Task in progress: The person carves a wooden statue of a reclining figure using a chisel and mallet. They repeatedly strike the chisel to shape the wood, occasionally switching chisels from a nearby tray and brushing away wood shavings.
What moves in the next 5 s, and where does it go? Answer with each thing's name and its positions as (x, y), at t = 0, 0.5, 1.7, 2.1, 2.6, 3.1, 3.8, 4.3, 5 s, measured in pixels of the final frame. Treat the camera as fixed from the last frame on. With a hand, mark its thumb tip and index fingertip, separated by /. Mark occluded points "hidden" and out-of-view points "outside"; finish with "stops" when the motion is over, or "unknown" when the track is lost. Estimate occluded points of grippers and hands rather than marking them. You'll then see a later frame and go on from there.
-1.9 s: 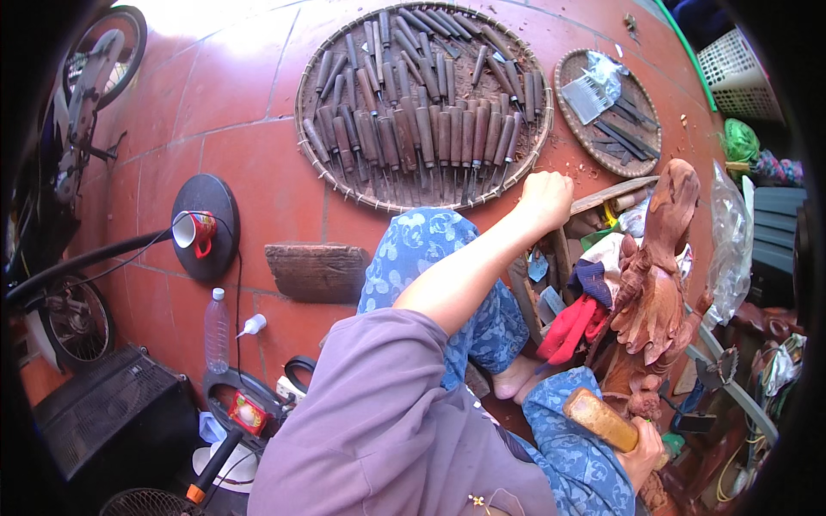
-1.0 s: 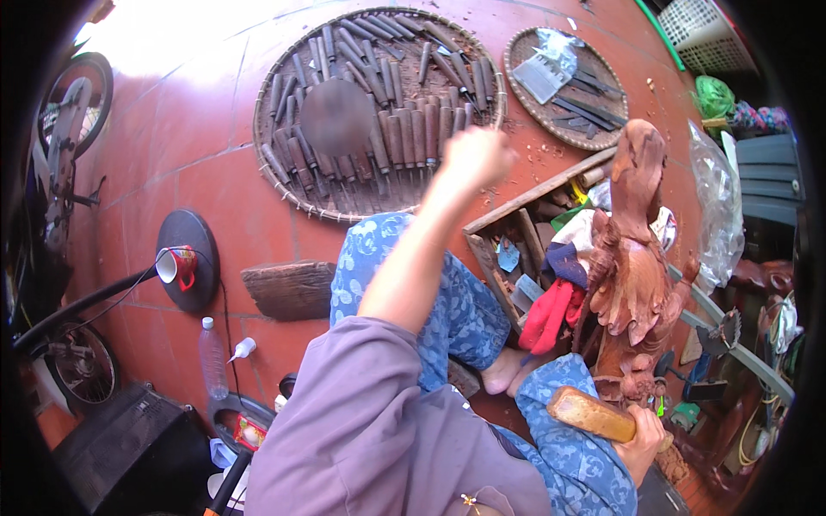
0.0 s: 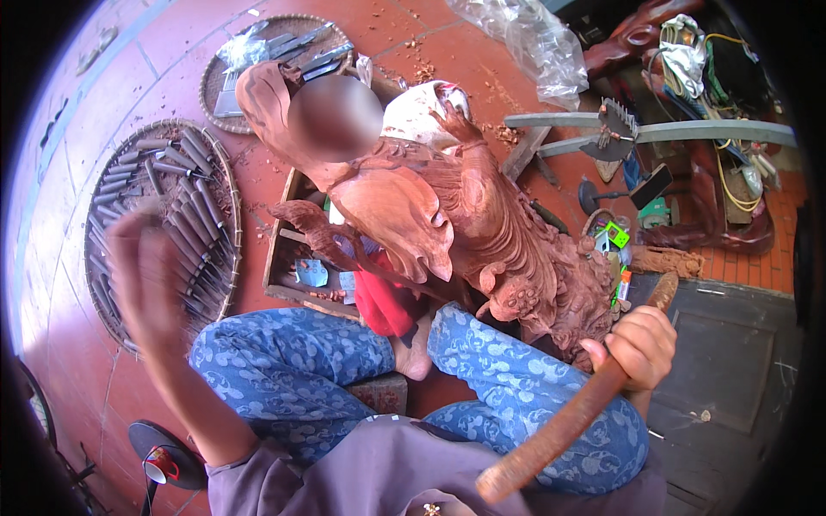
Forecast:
long wooden mallet: (587, 401) (613, 409) (612, 416) (616, 411) (624, 404) (625, 399) (619, 395) (613, 408) (593, 409)
chisel with dark wooden handle: (150, 264) (478, 359) (476, 345) (477, 339) (478, 335) (477, 333) (475, 332) (458, 331) (424, 332)
left hand: (154, 235)/(152, 208) (535, 435)/(514, 412) (513, 420)/(510, 396) (520, 409)/(515, 387) (521, 401)/(519, 379) (525, 395)/(518, 374) (523, 395)/(511, 375) (490, 399)/(493, 375) (448, 416)/(431, 387)
right hand: (584, 341)/(609, 342) (599, 349)/(633, 347) (607, 342)/(640, 347) (619, 331)/(644, 344) (615, 324)/(642, 335) (614, 326)/(642, 336) (611, 328)/(641, 337) (619, 337)/(655, 347) (603, 335)/(643, 339)

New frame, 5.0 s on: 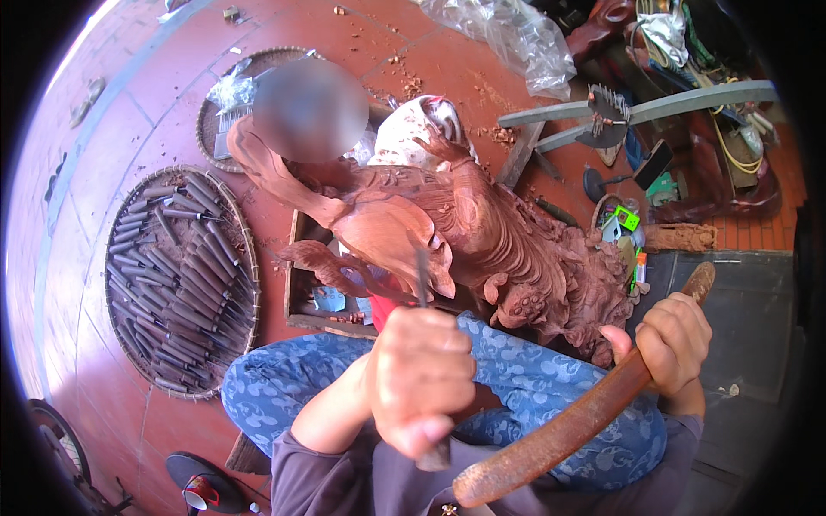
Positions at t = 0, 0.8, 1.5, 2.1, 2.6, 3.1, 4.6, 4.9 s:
long wooden mallet: (600, 405) (622, 391) (636, 378) (628, 371) (628, 368) (615, 385) (622, 394) (600, 406)
chisel with dark wooden handle: (427, 351) (478, 351) (489, 343) (488, 335) (486, 331) (442, 359) (460, 343) (437, 346)
left hand: (453, 424)/(440, 398) (535, 420)/(523, 384) (547, 389)/(530, 371) (544, 381)/(527, 363) (543, 381)/(520, 364) (510, 432)/(495, 396) (499, 405)/(494, 384) (469, 412)/(452, 391)
right hand: (605, 333)/(644, 333) (591, 372)/(645, 327) (620, 305)/(648, 311) (610, 303)/(640, 306) (605, 305)/(634, 306) (604, 317)/(636, 319) (608, 337)/(641, 341) (605, 340)/(634, 347)

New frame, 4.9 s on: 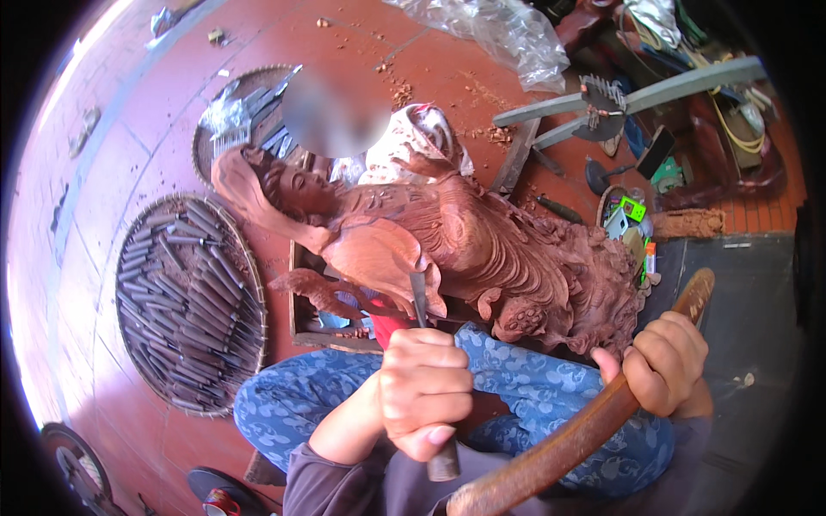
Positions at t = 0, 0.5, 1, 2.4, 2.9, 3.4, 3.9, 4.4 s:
long wooden mallet: (599, 419) (578, 383) (510, 394) (346, 417) (347, 417) (344, 416) (346, 415) (332, 418)
chisel with dark wooden handle: (429, 368) (389, 415) (407, 476) (317, 503) (317, 503) (314, 499) (313, 493) (308, 493)
left hand: (459, 433)/(447, 410) (476, 496)/(429, 418) (443, 491)/(456, 438) (333, 500)/(312, 470) (335, 501)/(310, 468) (334, 496)/(314, 468) stops
right hand: (605, 351)/(634, 359) (577, 336)/(590, 341) (546, 389)/(542, 385) (465, 237)/(457, 232) (454, 241)/(448, 238) (449, 238)/(448, 238) (473, 251)/(465, 246) (477, 248)/(468, 242)

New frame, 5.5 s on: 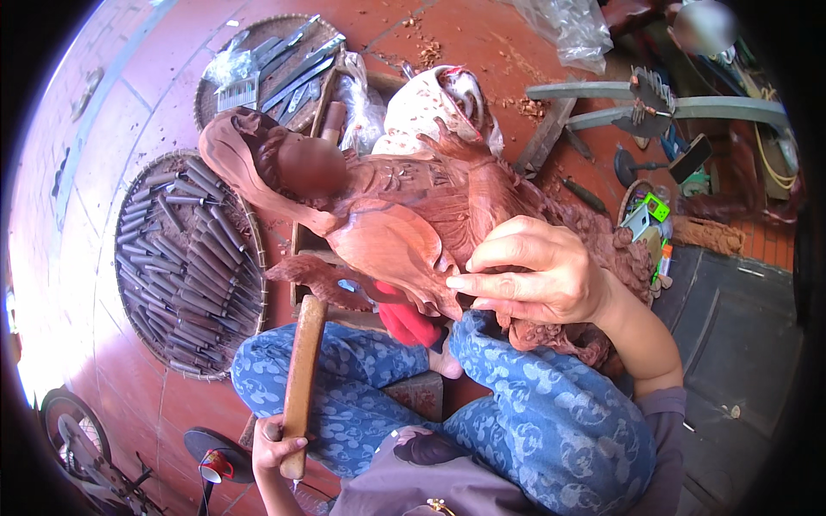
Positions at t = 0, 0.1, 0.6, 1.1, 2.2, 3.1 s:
long wooden mallet: (301, 382) (301, 382) (301, 382) (288, 384) (488, 417) (679, 356)
chisel with dark wooden handle: (276, 441) (278, 442) (277, 440) (275, 446) (371, 491) (549, 393)
left hand: (305, 445)/(305, 426) (305, 444)/(304, 425) (305, 444)/(304, 424) (300, 451)/(299, 430) (428, 500)/(427, 454) (611, 461)/(597, 419)
right hand: (484, 307)/(464, 285) (477, 308)/(452, 282) (487, 305)/(470, 284) (506, 310)/(496, 290) (486, 422)/(449, 424) (655, 287)/(684, 309)

